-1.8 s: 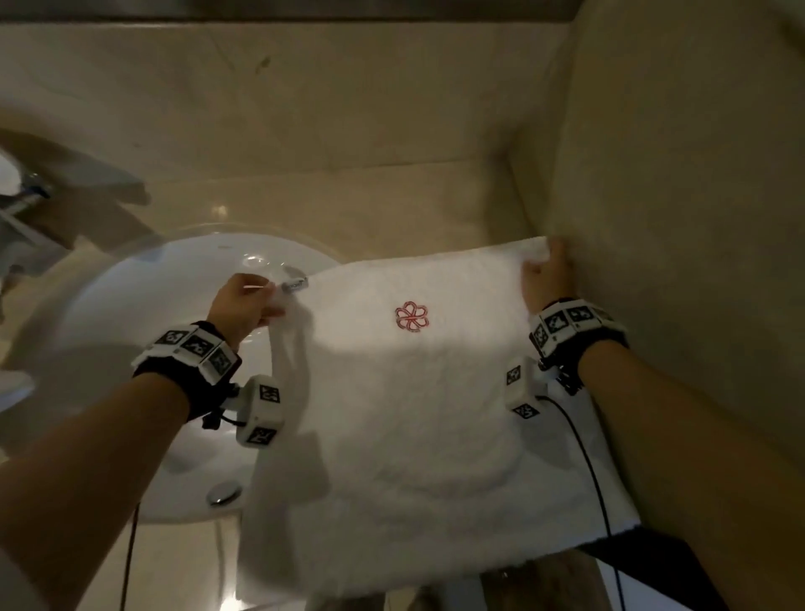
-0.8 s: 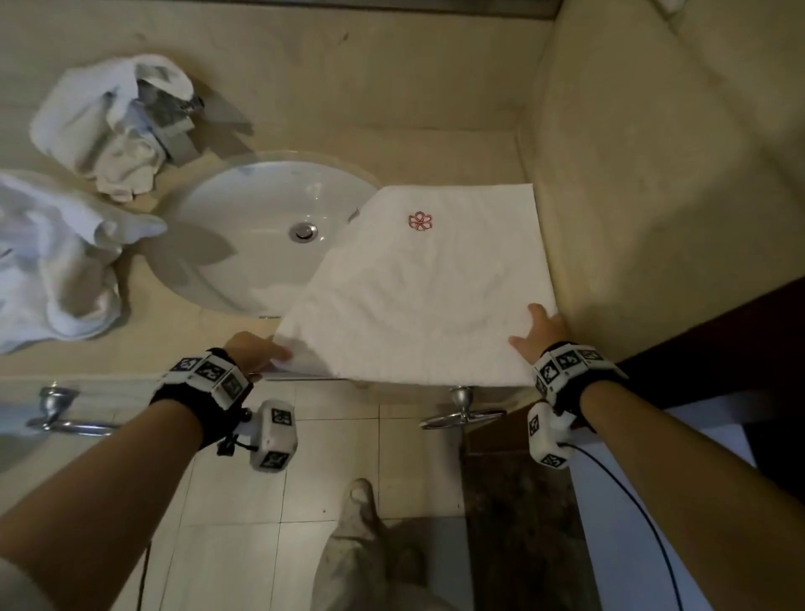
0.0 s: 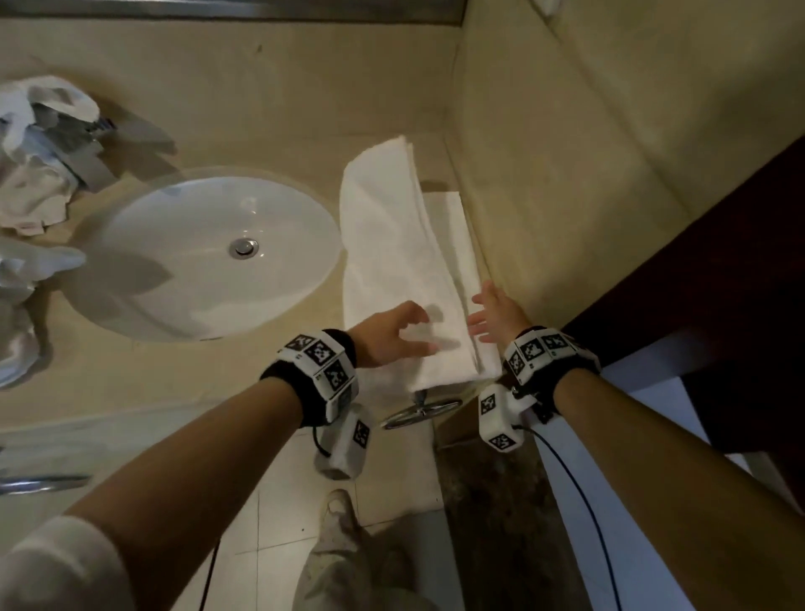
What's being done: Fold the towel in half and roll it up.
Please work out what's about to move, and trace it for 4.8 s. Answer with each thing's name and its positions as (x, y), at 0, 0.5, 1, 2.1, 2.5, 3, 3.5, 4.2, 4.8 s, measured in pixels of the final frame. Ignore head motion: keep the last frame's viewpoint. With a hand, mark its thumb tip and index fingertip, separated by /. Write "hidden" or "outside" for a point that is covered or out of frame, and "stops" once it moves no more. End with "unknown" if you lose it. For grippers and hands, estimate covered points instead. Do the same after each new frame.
white towel with red flower logo: (402, 271) (407, 286) (374, 273) (382, 282) (381, 283) (383, 292) (390, 285) (387, 287) (388, 240)
left hand: (432, 346)/(423, 325) (366, 331)/(348, 317) (340, 345)/(308, 283) (322, 375)/(313, 362) (307, 272)/(304, 284) (344, 191)/(332, 174) (384, 190)/(374, 181) (358, 206)/(340, 219) (333, 171)/(327, 168)
right hand: (481, 280)/(470, 300) (443, 330)/(459, 324) (404, 297)/(407, 296) (433, 347)/(438, 346) (415, 276)/(432, 280) (418, 208)/(425, 217) (443, 197)/(452, 198) (423, 227)/(444, 238) (431, 184)/(432, 177)

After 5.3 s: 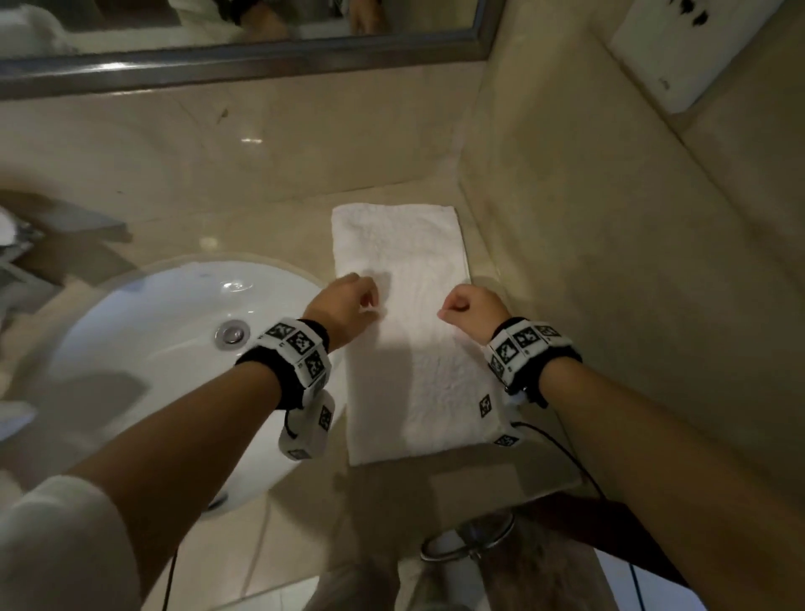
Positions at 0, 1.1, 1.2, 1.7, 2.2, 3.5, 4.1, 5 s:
white towel with red flower logo: (409, 328) (417, 351) (414, 351) (413, 354) (415, 358) (420, 406) (414, 375) (414, 379)
left hand: (376, 311)/(373, 306) (379, 445)/(379, 433) (379, 447)/(379, 433) (364, 419)/(368, 417) (386, 463)/(371, 415) (384, 514)/(385, 483) (347, 450)/(358, 445) (370, 474)/(368, 444)
right hand: (438, 312)/(446, 314) (459, 445)/(452, 420) (469, 436)/(455, 416) (457, 406)/(468, 404) (460, 415)/(468, 405) (447, 532)/(431, 482) (455, 431)/(447, 425) (450, 459)/(439, 432)

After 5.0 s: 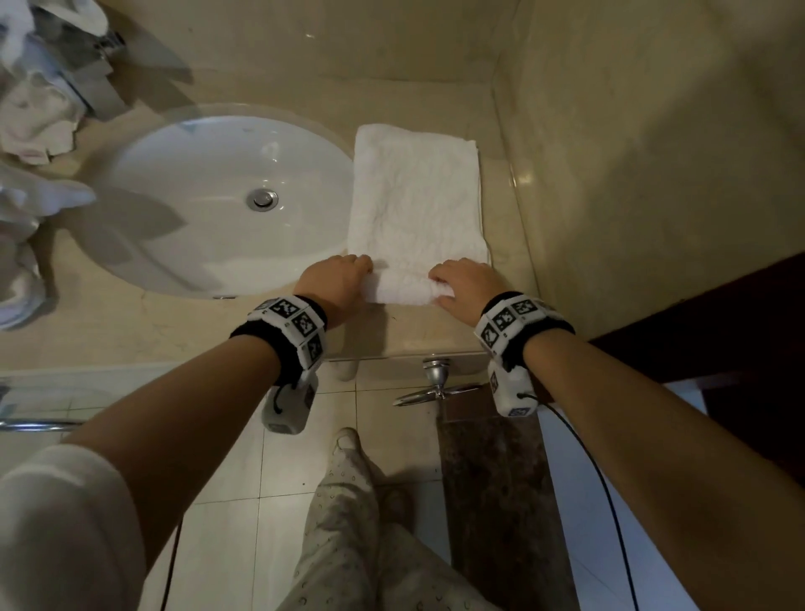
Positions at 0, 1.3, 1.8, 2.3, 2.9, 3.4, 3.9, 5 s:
white towel with red flower logo: (415, 217) (406, 246) (403, 243) (408, 247) (437, 272) (435, 257) (438, 224) (393, 107)
left hand: (363, 288)/(366, 270) (382, 282)/(377, 264) (360, 301)/(367, 252) (366, 276)/(370, 242) (387, 301)/(411, 251) (412, 239)/(417, 231) (404, 191)/(382, 213) (351, 144)/(362, 96)
right hand: (434, 294)/(429, 277) (431, 298)/(425, 265) (426, 262)/(429, 245) (426, 274)/(421, 250) (450, 276)/(457, 268) (447, 274)/(454, 241) (455, 221)/(460, 204) (422, 148)/(404, 103)

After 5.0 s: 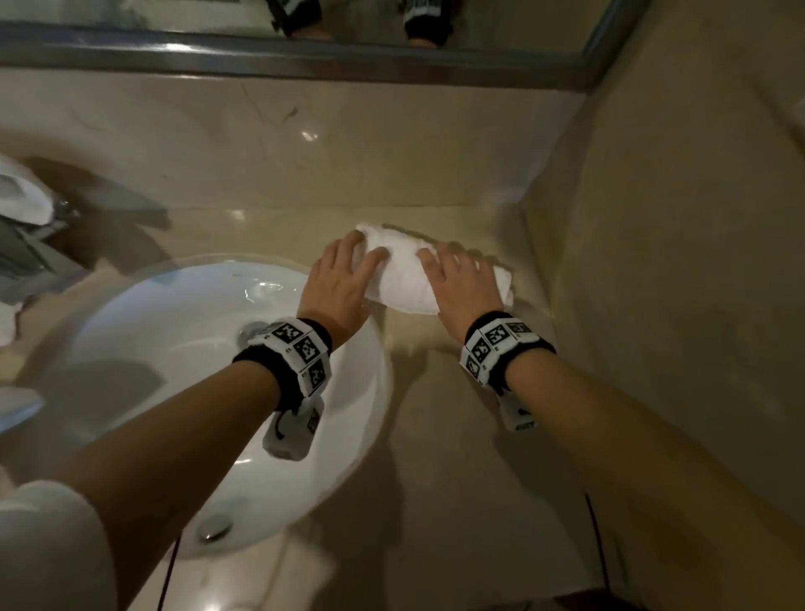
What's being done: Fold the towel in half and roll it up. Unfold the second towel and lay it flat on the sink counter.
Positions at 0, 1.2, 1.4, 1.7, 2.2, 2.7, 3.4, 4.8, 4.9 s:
white towel with red flower logo: (418, 272) (380, 212) stops
white towel with red flower logo: (15, 406) (15, 406) (15, 406) outside (48, 505) (462, 543) outside outside outside
left hand: (365, 309)/(378, 255) (226, 243)/(221, 213) (94, 299)/(101, 303) outside outside (467, 563)/(434, 559) outside/(705, 528) (297, 489)/(291, 400) (272, 456)/(265, 425)
right hand: (450, 306)/(427, 253) (304, 244)/(260, 209) (161, 319)/(153, 306) outside (64, 450)/(71, 421) (599, 470)/(575, 420) unknown

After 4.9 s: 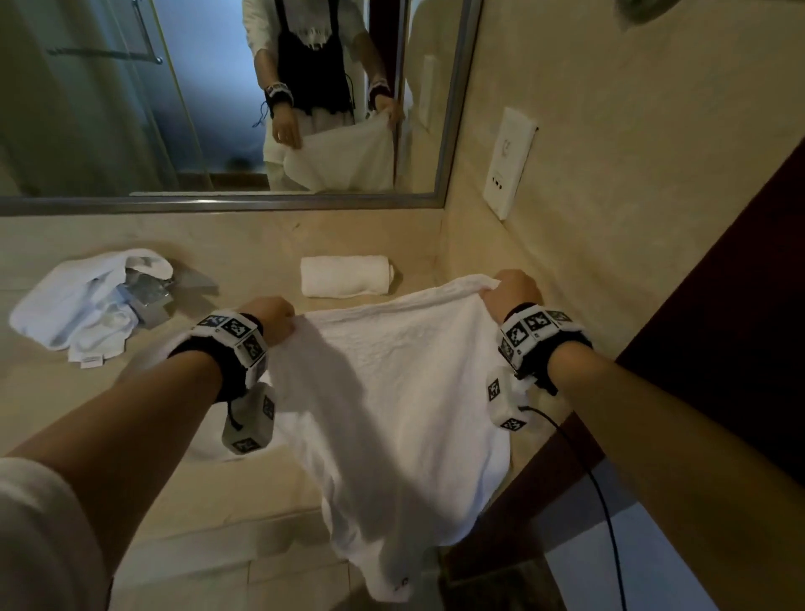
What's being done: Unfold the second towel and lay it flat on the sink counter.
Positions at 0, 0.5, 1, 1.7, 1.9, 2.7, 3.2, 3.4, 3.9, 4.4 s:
white towel with red flower logo: (396, 416) (386, 402) (386, 392) (382, 405) (382, 405) (374, 406) stops
left hand: (291, 323)/(286, 324) (311, 296)/(309, 303) (318, 286)/(321, 289) (316, 330)/(296, 325) (311, 392)/(274, 379) (259, 478)/(251, 460) (307, 455)/(311, 438) (325, 463)/(330, 447) (286, 492)/(271, 513) (274, 539)/(262, 537)
right hand: (487, 285)/(490, 303) (444, 289)/(442, 298) (435, 286)/(433, 290) (424, 325)/(429, 322) (429, 368)/(437, 365) (432, 448)/(450, 407) (476, 443)/(480, 458) (477, 464)/(487, 442) (488, 497)/(498, 493) (467, 496)/(475, 494)

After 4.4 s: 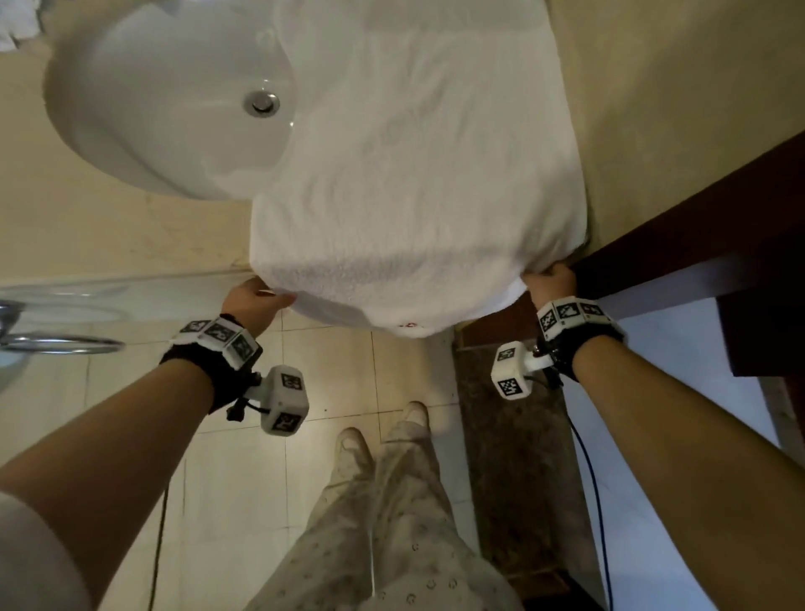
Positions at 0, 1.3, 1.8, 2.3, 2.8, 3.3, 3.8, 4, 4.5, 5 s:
white towel with red flower logo: (415, 164) (414, 200) (408, 193) (411, 213) (419, 123) (424, 130) (423, 137) (420, 148) (415, 138) (418, 141)
left hand: (295, 293)/(282, 290) (314, 306)/(303, 317) (300, 353)/(315, 345) (290, 314)/(312, 303) (267, 172)/(250, 148) (291, 162)/(300, 166) (323, 136)/(343, 123) (348, 146)/(363, 140) (320, 91)/(314, 83) (279, 30)/(276, 38)
right hand: (520, 272)/(528, 272) (519, 317)/(563, 288) (494, 356)/(507, 349) (535, 309)/(534, 305) (538, 137)/(563, 145) (542, 178)/(564, 171) (536, 75)/(526, 72) (509, 86)/(500, 64) (527, 22)/(524, 35) outside

